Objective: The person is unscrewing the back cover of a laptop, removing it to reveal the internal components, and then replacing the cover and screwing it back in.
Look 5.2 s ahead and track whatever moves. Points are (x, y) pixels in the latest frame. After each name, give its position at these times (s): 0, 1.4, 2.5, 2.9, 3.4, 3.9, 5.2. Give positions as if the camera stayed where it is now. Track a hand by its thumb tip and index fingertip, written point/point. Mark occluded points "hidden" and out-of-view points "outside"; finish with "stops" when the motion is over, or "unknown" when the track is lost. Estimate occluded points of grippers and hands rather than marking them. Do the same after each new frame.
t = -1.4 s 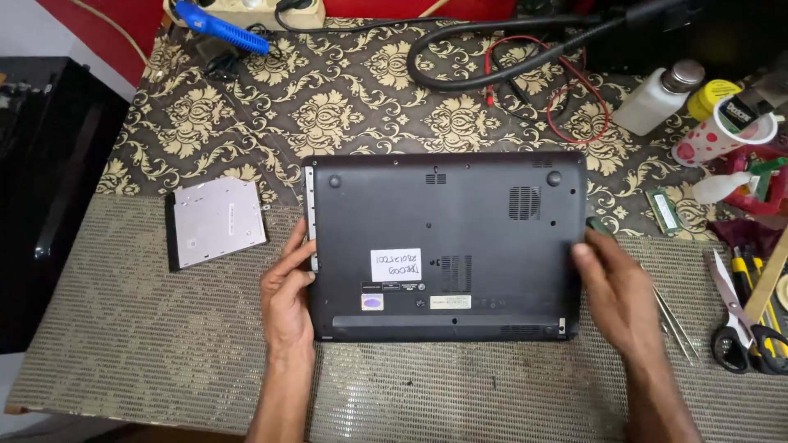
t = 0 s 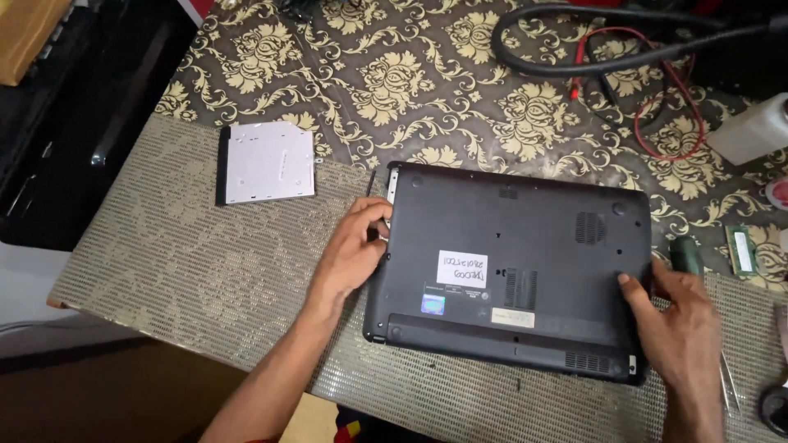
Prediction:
black laptop back cover: (511, 271) (512, 277) (513, 286) (525, 285) (527, 278) (500, 279) (514, 276)
left hand: (381, 249)/(398, 221) (382, 251)/(398, 237) (386, 247)/(402, 222) (398, 249)/(410, 225) (389, 248)/(404, 224) (378, 246)/(396, 217) (382, 296)/(397, 273)
right hand: (626, 277)/(656, 261) (401, 196)/(439, 175) (590, 191)/(597, 199) (577, 207)/(620, 207) (577, 203)/(630, 207) (494, 239)/(489, 203) (418, 274)/(389, 253)

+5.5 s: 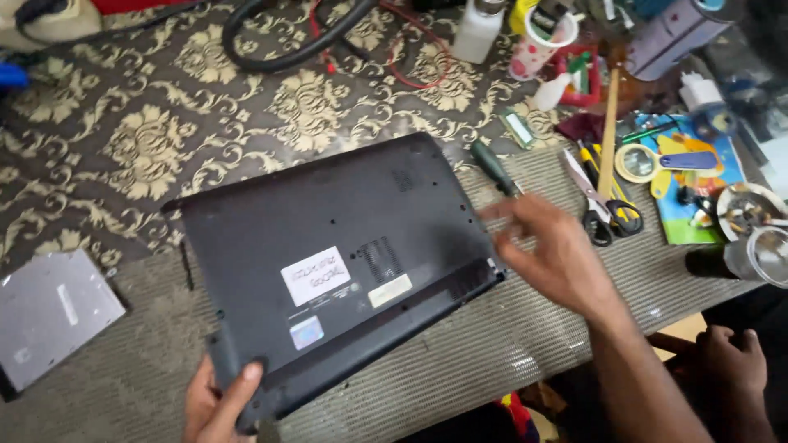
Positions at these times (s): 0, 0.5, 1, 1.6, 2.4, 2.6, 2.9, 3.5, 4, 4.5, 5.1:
black laptop back cover: (345, 271) (335, 262) (230, 265) (79, 270) (61, 332) (71, 319) stops
green RAM module: (517, 128) (517, 128) (517, 128) (518, 125) (473, 179) (439, 242) (383, 316) (375, 383) (356, 394) (261, 310) (368, 272)
left hand: (253, 366)/(248, 333) (224, 345)/(212, 335) unknown
right hand: (488, 248)/(475, 216) (485, 300)/(498, 228) (524, 150)/(526, 134) (517, 141)/(530, 124) (490, 179)/(486, 178) (458, 248)/(446, 239) (403, 317)/(403, 295) (400, 348)/(387, 359) (423, 361)/(444, 370) (375, 270)/(380, 261) (402, 256)/(384, 244)

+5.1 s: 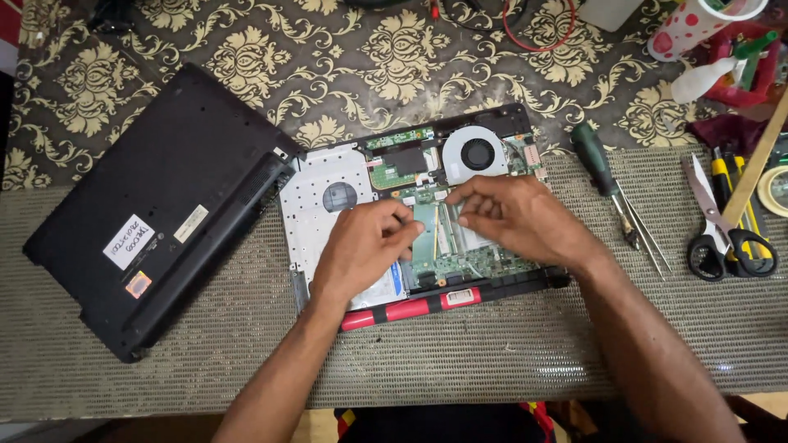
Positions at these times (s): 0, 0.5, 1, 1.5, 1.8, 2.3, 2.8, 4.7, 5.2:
black laptop back cover: (160, 212) (160, 212) (160, 212) (160, 212) (160, 212) (160, 212) (160, 212) (334, 220) (423, 222)
green RAM module: (425, 234) (433, 240) (425, 234) (433, 228) (438, 228) (438, 228) (440, 225) hidden hidden
left hand: (419, 232)/(418, 231) (425, 243)/(423, 220) (414, 246)/(425, 231) (434, 240)/(427, 207) (439, 239)/(429, 208) (427, 242)/(433, 205) (435, 252)/(434, 242) (163, 265)/(167, 302) (313, 248)/(288, 214)
right hand: (465, 226)/(449, 210) (467, 226)/(453, 211) (467, 225)/(453, 210) (467, 226)/(452, 210) (466, 225)/(452, 211) (469, 226)/(452, 195) (545, 249)/(542, 232) (540, 271)/(519, 234) (584, 257)/(589, 231)

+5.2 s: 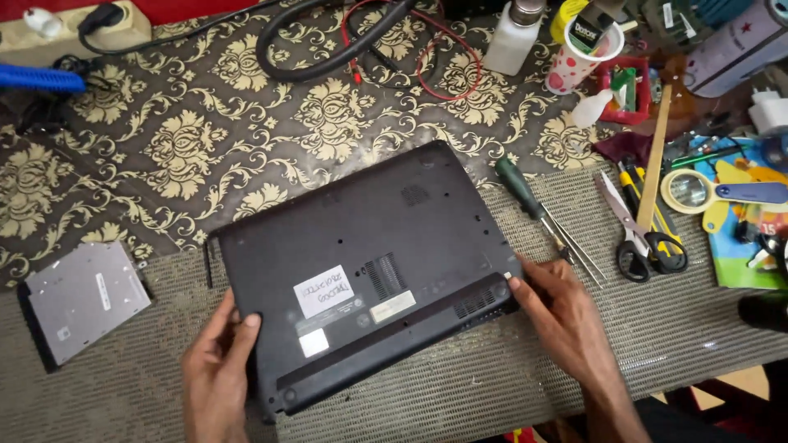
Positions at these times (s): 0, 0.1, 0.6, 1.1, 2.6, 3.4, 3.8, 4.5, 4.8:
left hand: (254, 320)/(229, 288) (253, 313)/(227, 283) (258, 320)/(238, 295) (265, 377)/(233, 336) (216, 237)/(214, 238) (282, 339)/(255, 283) (271, 370)/(236, 326) (321, 402)/(297, 374) (349, 383)/(365, 364)
right hand: (517, 282)/(522, 254) (515, 286)/(521, 257) (507, 297)/(503, 285) (505, 265)/(518, 232) (476, 230)/(481, 216) (488, 267)/(491, 232) (522, 279)/(512, 264) (462, 321)/(496, 275) (413, 365)/(403, 353)

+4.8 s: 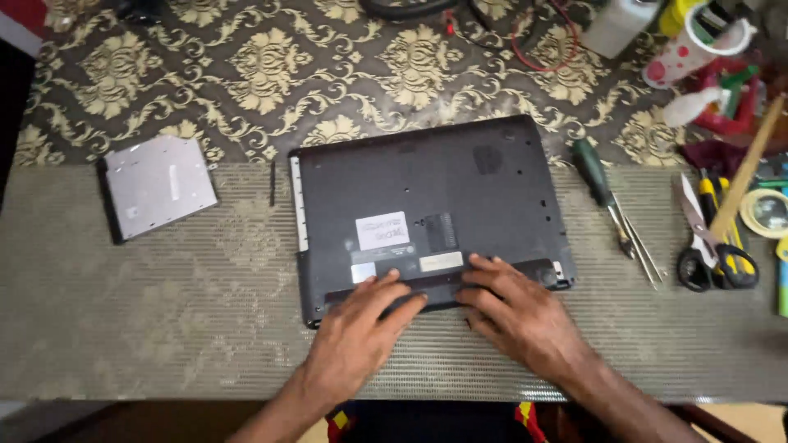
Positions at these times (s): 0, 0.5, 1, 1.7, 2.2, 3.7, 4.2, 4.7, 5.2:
thin black plastic strip: (272, 182) (272, 182) (272, 182) (272, 182) (273, 176) (305, 225) stops
left hand: (401, 314)/(421, 299) (412, 319)/(421, 298) (458, 313)/(476, 293) (353, 270)/(367, 256) (274, 175)/(265, 163) (295, 230)/(296, 214) (295, 228)/(295, 212) stops
right hand: (466, 312)/(460, 298) (462, 306)/(471, 309) (524, 303)/(524, 295) (553, 266)/(545, 248) (551, 227)/(545, 212) (594, 206)/(595, 198) stops

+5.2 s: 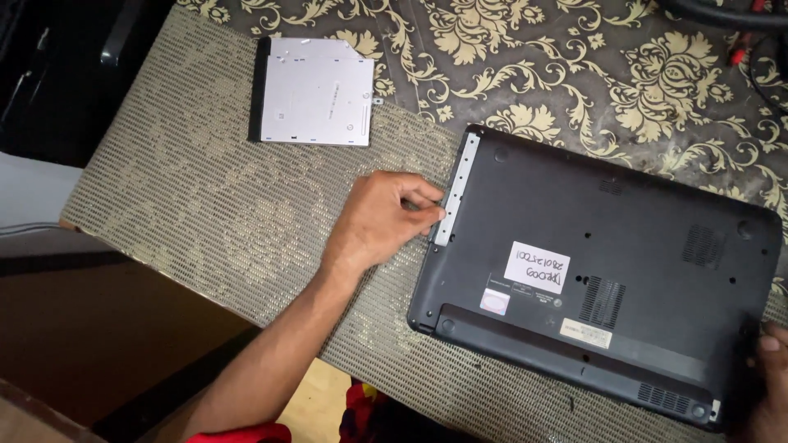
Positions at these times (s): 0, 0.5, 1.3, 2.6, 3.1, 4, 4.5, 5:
left hand: (444, 218)/(447, 199) (441, 218)/(445, 205) (441, 219)/(443, 206) (432, 228)/(446, 201) (421, 239)/(442, 212) (422, 222)/(440, 196) (433, 221)/(441, 192) (437, 230)/(449, 204)
right hand: (773, 342)/(765, 325) (767, 339)/(754, 342) (767, 344)/(755, 341) unknown

